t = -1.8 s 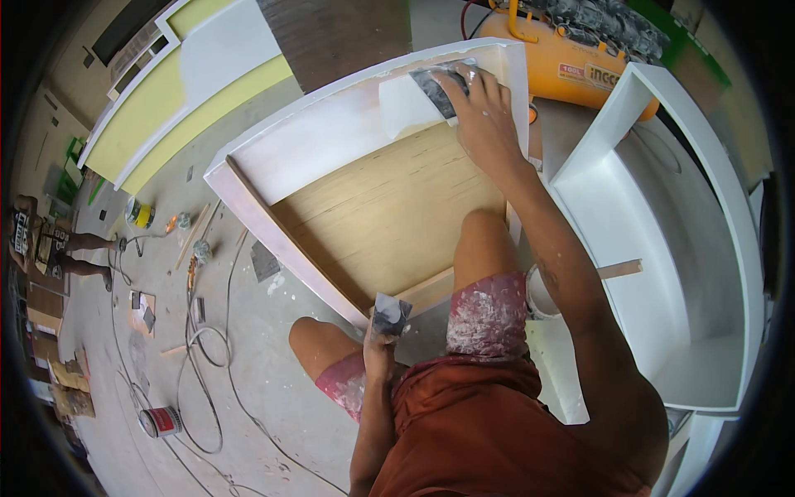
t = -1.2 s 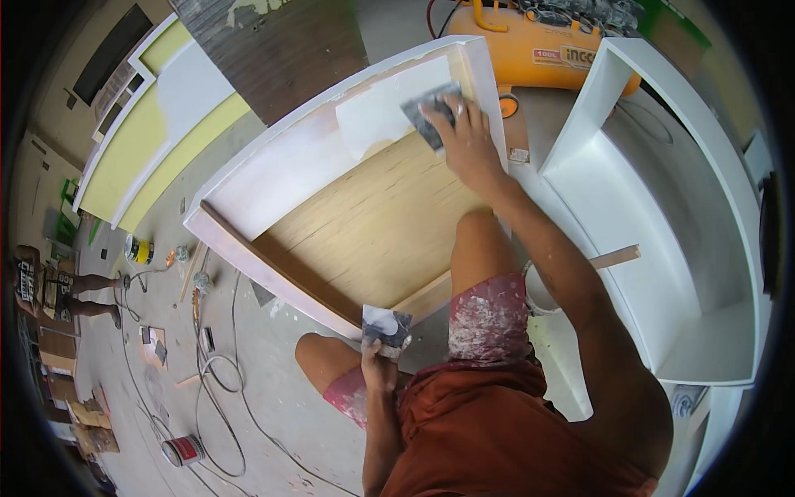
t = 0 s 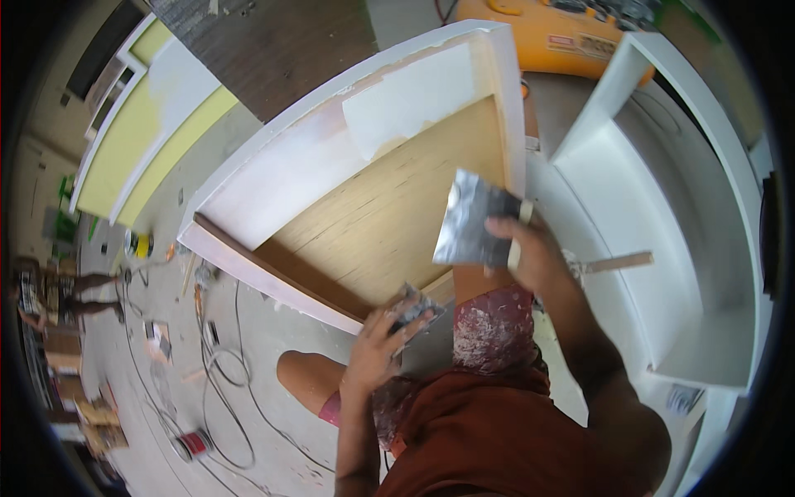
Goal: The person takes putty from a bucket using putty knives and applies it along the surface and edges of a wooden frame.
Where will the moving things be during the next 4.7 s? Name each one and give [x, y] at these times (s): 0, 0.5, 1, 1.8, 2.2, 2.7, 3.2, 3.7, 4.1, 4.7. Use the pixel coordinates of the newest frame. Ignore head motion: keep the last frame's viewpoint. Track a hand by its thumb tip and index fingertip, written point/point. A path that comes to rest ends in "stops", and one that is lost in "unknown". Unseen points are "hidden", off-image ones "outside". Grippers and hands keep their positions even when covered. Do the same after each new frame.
dark steel putty knife: [478, 221] [494, 50] [483, 44] [478, 57] [388, 98] [303, 149] [311, 324] [413, 203] [500, 49] [338, 113]
shiny steel putty knife: [414, 311] [359, 373] [362, 352] [359, 349] [357, 349] [348, 346] [298, 307] [334, 336] [335, 341] [336, 346]
left hand: [395, 337]/[421, 311] [355, 389]/[363, 363] [360, 371]/[364, 366] [356, 365]/[359, 365] [351, 367]/[359, 341] [334, 357]/[341, 331] [263, 308]/[292, 292] [278, 319]/[308, 299] [301, 331]/[323, 317] [303, 337]/[326, 324]
right hand: [495, 217]/[484, 199] [496, 63]/[499, 45] [492, 61]/[497, 41] [473, 74]/[484, 52] [385, 134]/[398, 94] [312, 185]/[312, 145] [328, 362]/[277, 332] [433, 230]/[401, 199] [500, 64]/[509, 42] [344, 153]/[354, 108]

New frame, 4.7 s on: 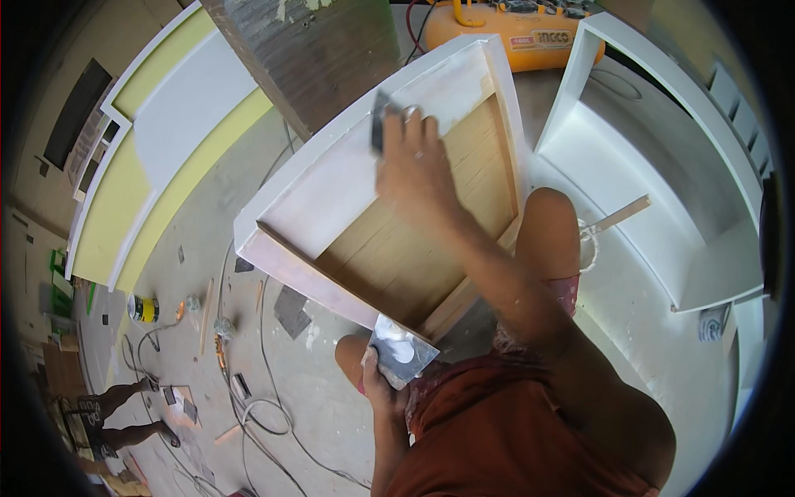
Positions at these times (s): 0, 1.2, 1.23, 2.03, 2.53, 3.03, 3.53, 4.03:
dark steel putty knife: [384, 121] [433, 291] [434, 291] [484, 203] [499, 74] [483, 84] [389, 163] [417, 328]
shiny steel putty knife: [400, 352] [391, 317] [393, 316] [385, 309] [411, 353] [411, 356] [412, 342] [378, 283]
left hand: [366, 350]/[383, 334] [397, 332]/[372, 287] [400, 332]/[385, 289] [389, 342]/[375, 307] [410, 374]/[407, 349] [410, 376]/[410, 352] [409, 363]/[403, 331] [357, 309]/[370, 290]
right hand: [393, 154]/[397, 114] [454, 327]/[447, 293] [452, 330]/[445, 294] [493, 208]/[483, 193] [502, 86]/[505, 75] [479, 98]/[487, 81] [395, 192]/[403, 160] [423, 328]/[398, 306]

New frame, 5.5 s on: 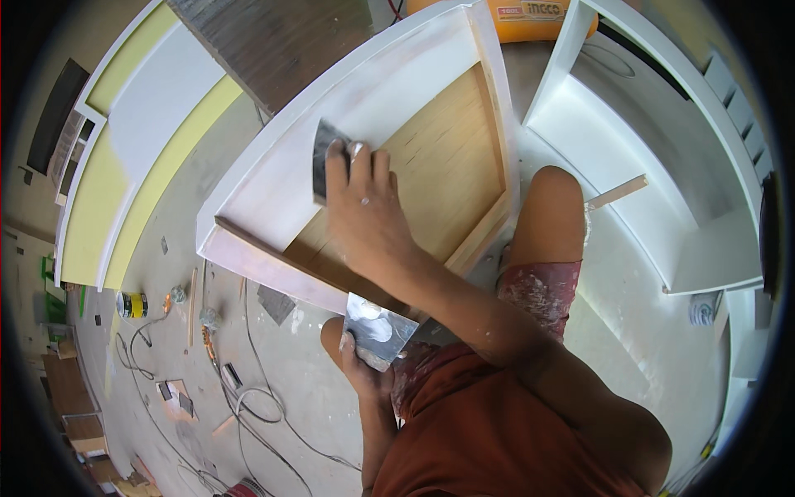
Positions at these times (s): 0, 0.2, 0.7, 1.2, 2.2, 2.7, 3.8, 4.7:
dark steel putty knife: [328, 158] [297, 229] [429, 241] [471, 225] [483, 53] [469, 37] [356, 336] [461, 47]
shiny steel putty knife: [376, 331] [354, 326] [358, 308] [403, 294] [418, 328] [400, 336] [319, 277] [379, 329]
left hand: [344, 337]/[359, 316] [323, 335]/[335, 312] [313, 317]/[332, 283] [383, 329]/[409, 294] [393, 341]/[402, 323] [380, 348]/[387, 329] [317, 325]/[328, 293] [340, 329]/[357, 309]
right hand: [342, 191]/[346, 148] [333, 254]/[315, 214] [426, 276]/[413, 242] [485, 227]/[473, 209] [487, 67]/[489, 51] [465, 59]/[472, 36] [372, 349]/[329, 324] [460, 71]/[466, 39]

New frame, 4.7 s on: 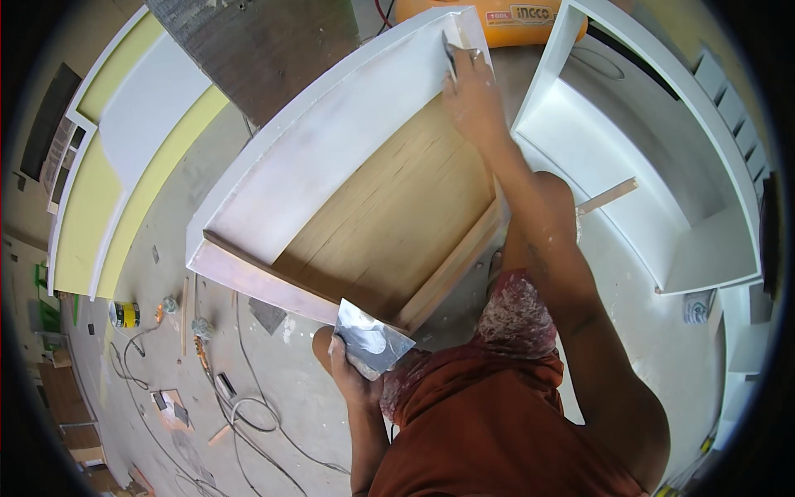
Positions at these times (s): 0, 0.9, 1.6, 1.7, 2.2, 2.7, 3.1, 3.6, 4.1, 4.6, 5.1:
dark steel putty knife: [450, 56] [353, 366] [471, 46] [462, 45] [318, 153] [359, 293] [472, 49] [365, 115] [303, 288] [433, 241] [440, 270]
shiny steel putty knife: [370, 339] [314, 312] [375, 336] [370, 340] [349, 336] [347, 343] [367, 332] [357, 343] [322, 351] [395, 356] [368, 343]
left hand: [332, 340]/[348, 320] [318, 345]/[326, 320] [328, 339]/[347, 315] [326, 343]/[343, 321] [310, 345]/[324, 321] [296, 336]/[320, 306] [319, 335]/[335, 308] [322, 346]/[334, 323] [296, 357]/[306, 339] [342, 361]/[363, 331] [349, 335]/[373, 334]
right hand: [448, 80]/[454, 47] [366, 368]/[335, 360] [468, 59]/[473, 32] [459, 64]/[466, 37] [334, 185]/[332, 137] [395, 307]/[354, 288] [473, 67]/[474, 40] [375, 153]/[379, 103] [330, 317]/[298, 283] [434, 258]/[413, 231] [450, 251]/[429, 254]

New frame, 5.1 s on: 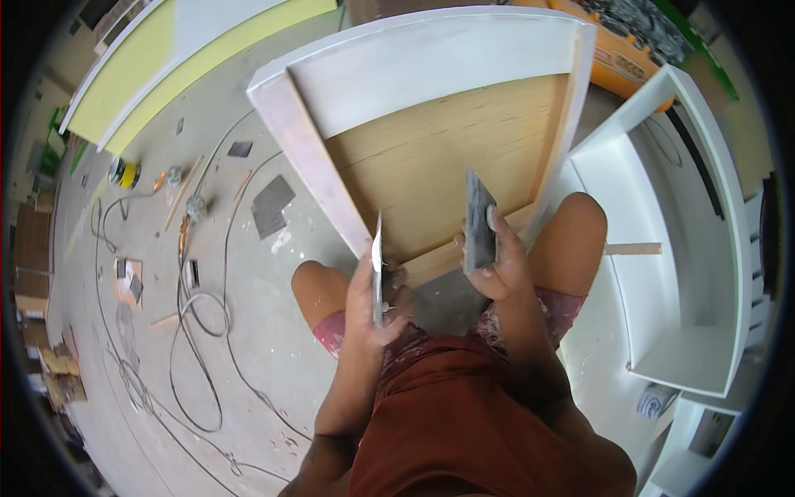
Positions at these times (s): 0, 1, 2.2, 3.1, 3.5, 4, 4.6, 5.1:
dark steel putty knife: [478, 224] [463, 235] [413, 282] [433, 309] [455, 304] [439, 295] [393, 298] [469, 220]
shiny steel putty knife: [378, 267] [398, 273] [346, 288] [362, 315] [350, 376] [305, 362] [314, 299] [395, 305]
left hand: [362, 253]/[388, 259] [384, 288]/[394, 274] [330, 267]/[346, 275] [317, 275]/[350, 278] [323, 351]/[350, 346] [285, 359]/[303, 354] [282, 322]/[295, 302] [362, 309]/[370, 288]
right hand: [494, 209]/[473, 204] [468, 241]/[464, 230] [427, 264]/[406, 251] [447, 294]/[431, 279] [462, 293]/[446, 276] [450, 298]/[437, 273] [404, 300]/[403, 279] [487, 231]/[483, 222]

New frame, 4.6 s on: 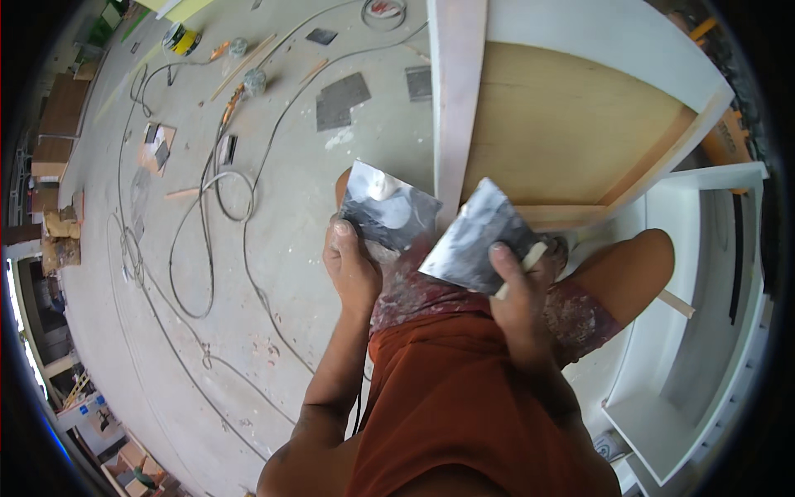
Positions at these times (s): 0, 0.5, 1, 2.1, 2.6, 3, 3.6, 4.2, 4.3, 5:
dark steel putty knife: [482, 242] [602, 199] [603, 258] [622, 275] [458, 250] [481, 258] [486, 296] [494, 311] stops
shiny steel putty knife: [386, 209] [489, 252] [570, 255] [583, 304] [422, 329] [409, 290] [449, 311] [465, 313] stops
left hand: [338, 223]/[359, 205] [453, 242]/[466, 221] [548, 211]/[563, 214] [560, 325]/[606, 297] [411, 337]/[416, 322] [400, 290]/[406, 287] [435, 319]/[464, 303] [392, 246]/[411, 239] [401, 248]/[421, 238] [419, 225]/[448, 220]
right hand: [496, 250]/[499, 225] [618, 220]/[611, 209] [580, 279]/[594, 252] [630, 283]/[616, 263] [458, 255]/[454, 246] [483, 267]/[481, 257] [481, 311]/[467, 293] [496, 323]/[485, 313] [499, 327]/[486, 317] [502, 325]/[492, 314]

